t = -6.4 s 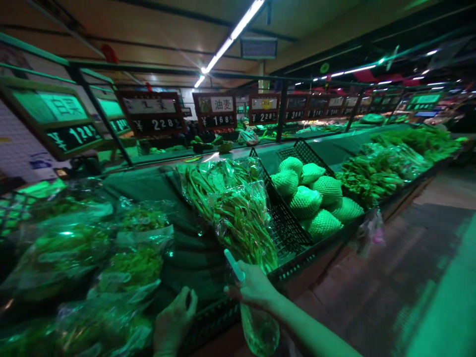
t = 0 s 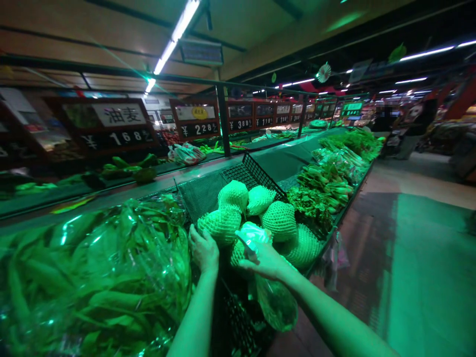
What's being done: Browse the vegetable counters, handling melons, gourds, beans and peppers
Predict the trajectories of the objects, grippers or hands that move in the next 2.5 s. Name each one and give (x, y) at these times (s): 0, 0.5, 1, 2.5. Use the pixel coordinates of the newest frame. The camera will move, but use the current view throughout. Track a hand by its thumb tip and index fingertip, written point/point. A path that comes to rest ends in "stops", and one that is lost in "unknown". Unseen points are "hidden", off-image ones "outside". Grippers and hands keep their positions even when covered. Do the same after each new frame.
clear plastic spray bottle: (272, 289) (272, 269) (273, 227) (361, 283)
left hand: (204, 230)/(191, 225) (204, 230)/(192, 224) (204, 230)/(192, 224) (283, 199)/(274, 198)
right hand: (239, 265)/(236, 236) (241, 250)/(237, 232) (255, 200)/(257, 201) (331, 264)/(332, 259)

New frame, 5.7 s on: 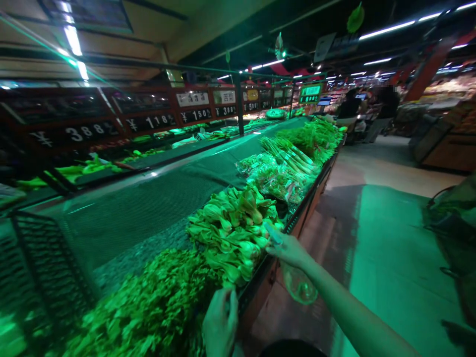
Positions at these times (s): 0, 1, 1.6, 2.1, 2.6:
clear plastic spray bottle: (295, 271) (236, 271) (297, 234) (332, 256) (373, 265)
left hand: (228, 296)/(230, 294) (242, 295)/(243, 292) (242, 288)/(247, 284) (272, 252)/(271, 250) (286, 221)/(283, 220)
right hand: (267, 249)/(266, 239) (201, 268)/(211, 255) (274, 216)/(276, 212) (308, 233)/(306, 230) (347, 250)/(342, 246)

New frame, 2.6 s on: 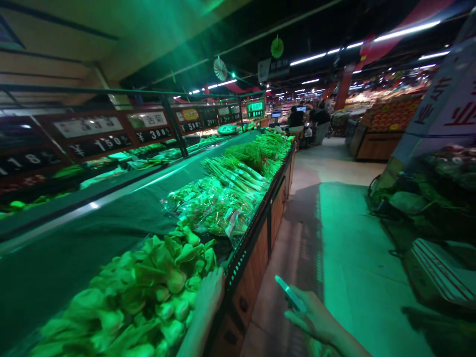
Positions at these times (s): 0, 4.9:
clear plastic spray bottle: (315, 332) (282, 189)
left hand: (223, 274)/(223, 270) (257, 211)/(257, 210)
right hand: (285, 313)/(283, 303) (270, 180)/(267, 176)

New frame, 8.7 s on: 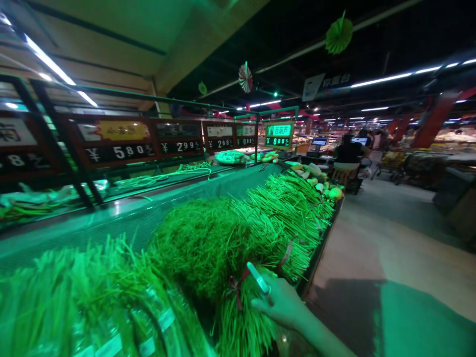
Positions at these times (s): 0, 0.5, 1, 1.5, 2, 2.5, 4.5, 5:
clear plastic spray bottle: (286, 330) (274, 301) (323, 296) (337, 260) (315, 226) (351, 268) (337, 211) (349, 201)
right hand: (253, 310)/(257, 298) (239, 281)/(247, 273) (290, 282)/(273, 253) (307, 243)/(301, 237) (294, 209)/(294, 208) (326, 260)/(317, 254) (321, 206)/(321, 206) (334, 195)/(328, 191)

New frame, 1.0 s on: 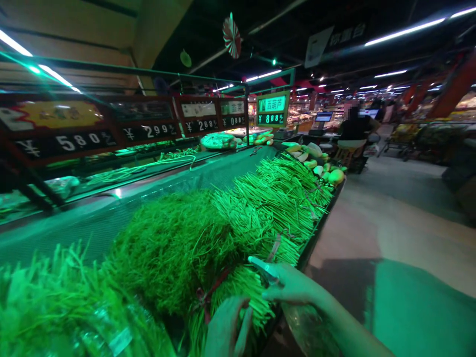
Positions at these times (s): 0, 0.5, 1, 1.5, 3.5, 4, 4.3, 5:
clear plastic spray bottle: (303, 316) (328, 264) (305, 222) (345, 271) (334, 200) (350, 186) (357, 194) (369, 172)
left hand: (248, 313)/(250, 303) (255, 290)/(256, 286) unknown
right hand: (265, 298)/(251, 259) (293, 243)/(288, 235) (282, 202)/(282, 201) (315, 261)/(306, 252) (316, 195)/(316, 194) (333, 180)/(326, 175) (339, 191)/(338, 190) (351, 169)/(346, 168)

